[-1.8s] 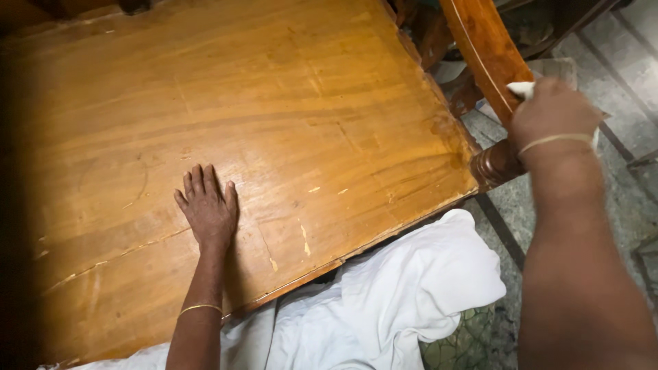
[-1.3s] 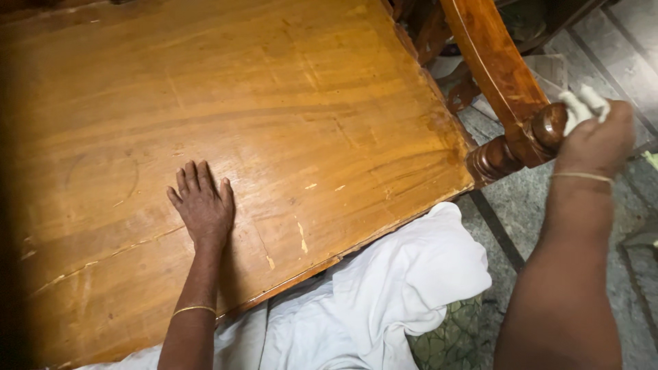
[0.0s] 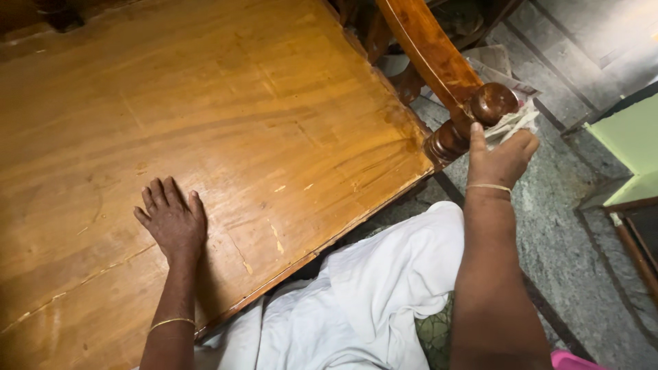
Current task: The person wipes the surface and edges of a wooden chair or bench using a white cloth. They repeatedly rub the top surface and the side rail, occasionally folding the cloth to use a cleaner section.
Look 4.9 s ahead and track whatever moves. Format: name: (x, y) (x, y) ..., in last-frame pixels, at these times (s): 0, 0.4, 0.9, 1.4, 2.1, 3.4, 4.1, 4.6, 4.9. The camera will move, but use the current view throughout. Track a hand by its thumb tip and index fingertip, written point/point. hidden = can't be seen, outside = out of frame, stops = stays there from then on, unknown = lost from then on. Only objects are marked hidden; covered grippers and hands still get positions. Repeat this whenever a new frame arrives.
small white wiping cloth: (513, 122) (495, 125) (451, 156) (484, 152) (496, 151) (423, 116) (383, 63) (430, 40) (409, 5)
left hand: (194, 195)/(165, 179) (196, 193)/(168, 177) (195, 193)/(167, 178) (195, 192)/(167, 177) (197, 192)/(170, 177) (192, 192)/(166, 176) (385, 51)/(371, 40) (424, 50)/(433, 37) (404, 14)/(408, 2)
right hand: (476, 129)/(512, 131) (476, 143)/(493, 132) (455, 160)/(457, 153) (467, 155)/(477, 147) (483, 156)/(498, 150) (429, 130)/(434, 113) (447, 62)/(456, 40) (484, 83)/(486, 81) (485, 77)/(488, 74)

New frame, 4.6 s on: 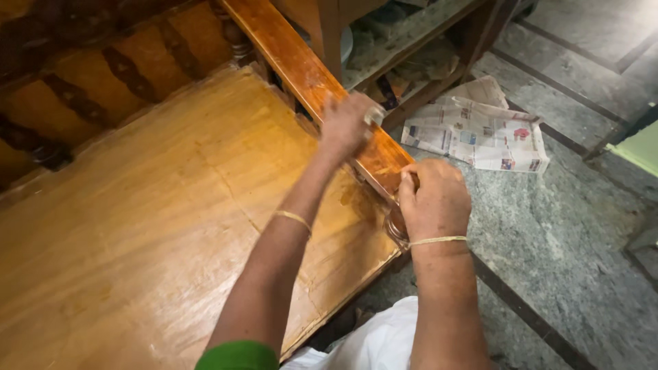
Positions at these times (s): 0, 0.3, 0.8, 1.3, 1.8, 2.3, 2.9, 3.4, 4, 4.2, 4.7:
small white wiping cloth: (370, 116) (341, 88) (386, 183) (374, 129) (335, 98) (401, 155) (299, 64) (398, 171) (393, 129) (344, 76) (312, 72)
left hand: (365, 128)/(375, 111) (337, 98)/(340, 84) (394, 178)/(393, 163) (377, 124)/(375, 130) (337, 99)/(332, 87) (401, 166)/(399, 155) (297, 72)/(295, 54) (394, 182)/(398, 160) (393, 144)/(395, 123) (345, 90)/(347, 68) (322, 90)/(313, 65)
right hand: (406, 176)/(409, 172) (403, 171)/(406, 167) (397, 175)/(402, 172) (398, 174)/(401, 170) (395, 173)/(403, 178) (390, 166)/(401, 172) (383, 173)/(396, 179) (409, 165)/(415, 167) (416, 154)/(422, 151) (409, 149)/(414, 149) (407, 142)/(413, 143)

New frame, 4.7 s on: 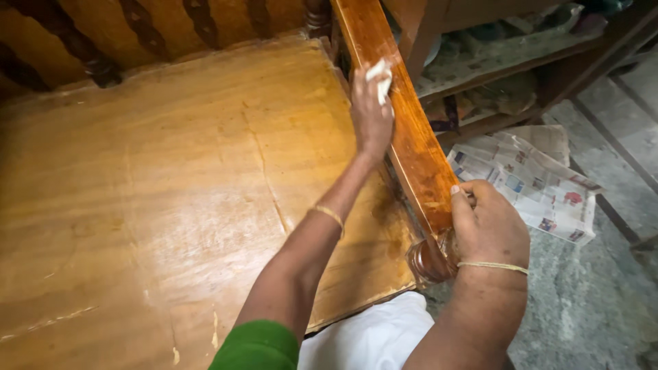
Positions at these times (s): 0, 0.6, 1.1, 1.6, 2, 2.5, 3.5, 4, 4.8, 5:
small white wiping cloth: (380, 79) (448, 154) (445, 147) (452, 182) (416, 95) (414, 129) (383, 78) (428, 175) (410, 108) (401, 87)
left hand: (383, 100)/(384, 73) (449, 165)/(453, 147) (450, 156)/(453, 139) (453, 199)/(462, 186) (419, 108)/(423, 93) (449, 156)/(443, 150) (378, 100)/(388, 68) (431, 189)/(433, 164) (412, 129)/(422, 102) (403, 102)/(406, 77)
right hand: (456, 190)/(460, 191) (466, 199)/(460, 195) (536, 189)/(565, 167) (522, 192)/(536, 174) (482, 184)/(488, 168) (485, 186)/(489, 174) (482, 190)/(480, 181) (487, 186)/(483, 179) (482, 185)/(478, 178) (475, 188)/(471, 181)

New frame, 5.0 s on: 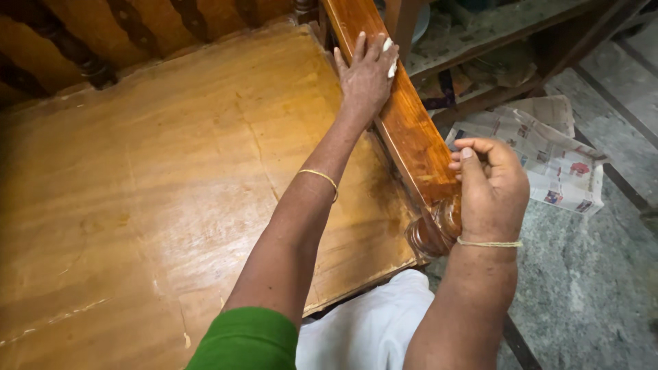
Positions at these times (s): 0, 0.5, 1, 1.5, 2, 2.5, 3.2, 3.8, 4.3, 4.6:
small white wiping cloth: (390, 57) (392, 66) (359, 17) outside (436, 132) (387, 54) (427, 157) (394, 70) (440, 147) (416, 78)
left hand: (393, 72)/(395, 45) (409, 98)/(395, 86) (377, 56)/(379, 28) (348, 29)/(346, 2) (449, 158)/(443, 156) (409, 70)/(399, 78) (454, 167)/(433, 176) (420, 80)/(405, 91) (469, 161)/(445, 168) (437, 92)/(417, 110)
right hand: (466, 149)/(461, 143) (462, 153)/(458, 146) (452, 154)/(446, 144) (444, 155)/(439, 145) (491, 151)/(486, 143) (476, 149)/(471, 141) (500, 151)/(506, 137) (491, 148)/(495, 137) (495, 154)/(499, 140) (483, 153)/(483, 140)

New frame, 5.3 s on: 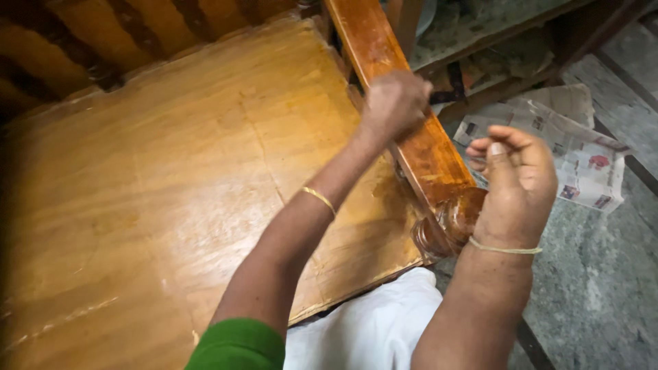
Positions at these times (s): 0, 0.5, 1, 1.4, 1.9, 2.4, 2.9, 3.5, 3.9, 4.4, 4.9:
small white wiping cloth: hidden hidden (445, 217) (441, 225) (446, 175) (454, 165) (509, 202) (506, 238) (377, 280) (205, 263) (179, 248)
left hand: (430, 84)/(415, 95) (464, 157)/(452, 164) (441, 201)/(436, 209) (456, 189)/(443, 193) (455, 125)/(447, 127) (452, 117)/(466, 103) (476, 133)/(479, 126) (434, 205)/(442, 168) (273, 306)/(283, 282) (222, 294)/(205, 256) (160, 257)/(182, 244)
right hand: (496, 146)/(497, 130) (548, 157)/(556, 143) (558, 161)/(570, 148) (593, 194)/(609, 189) (484, 164)/(492, 148) (460, 183)/(458, 159) (512, 220)/(509, 198) (516, 254)/(510, 247) (402, 281)/(397, 273) (223, 253)/(212, 244) (166, 244)/(169, 217)

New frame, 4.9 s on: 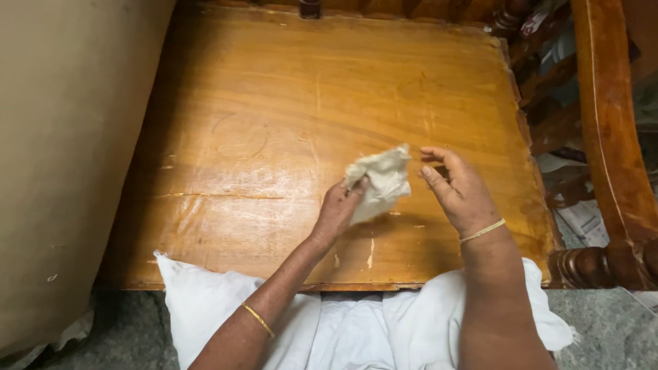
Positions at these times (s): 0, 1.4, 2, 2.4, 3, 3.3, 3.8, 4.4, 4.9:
small white wiping cloth: (378, 182) (390, 209) (391, 211) (389, 212) (390, 204) (394, 219) (386, 203) (438, 235) (382, 286)
left hand: (367, 182)/(372, 179) (374, 192)/(382, 185) (379, 206)/(375, 174) (378, 205)/(380, 187) (379, 204)/(374, 176) (383, 209)/(382, 181) (365, 217)/(364, 199) (347, 255)/(359, 231) (344, 249)/(359, 232)
right hand: (425, 173)/(423, 152) (414, 204)/(407, 194) (418, 214)/(403, 188) (407, 216)/(399, 195) (404, 227)/(402, 199) (406, 217)/(397, 191) (397, 217)/(391, 213) (447, 251)/(441, 241) (401, 299)/(388, 293)

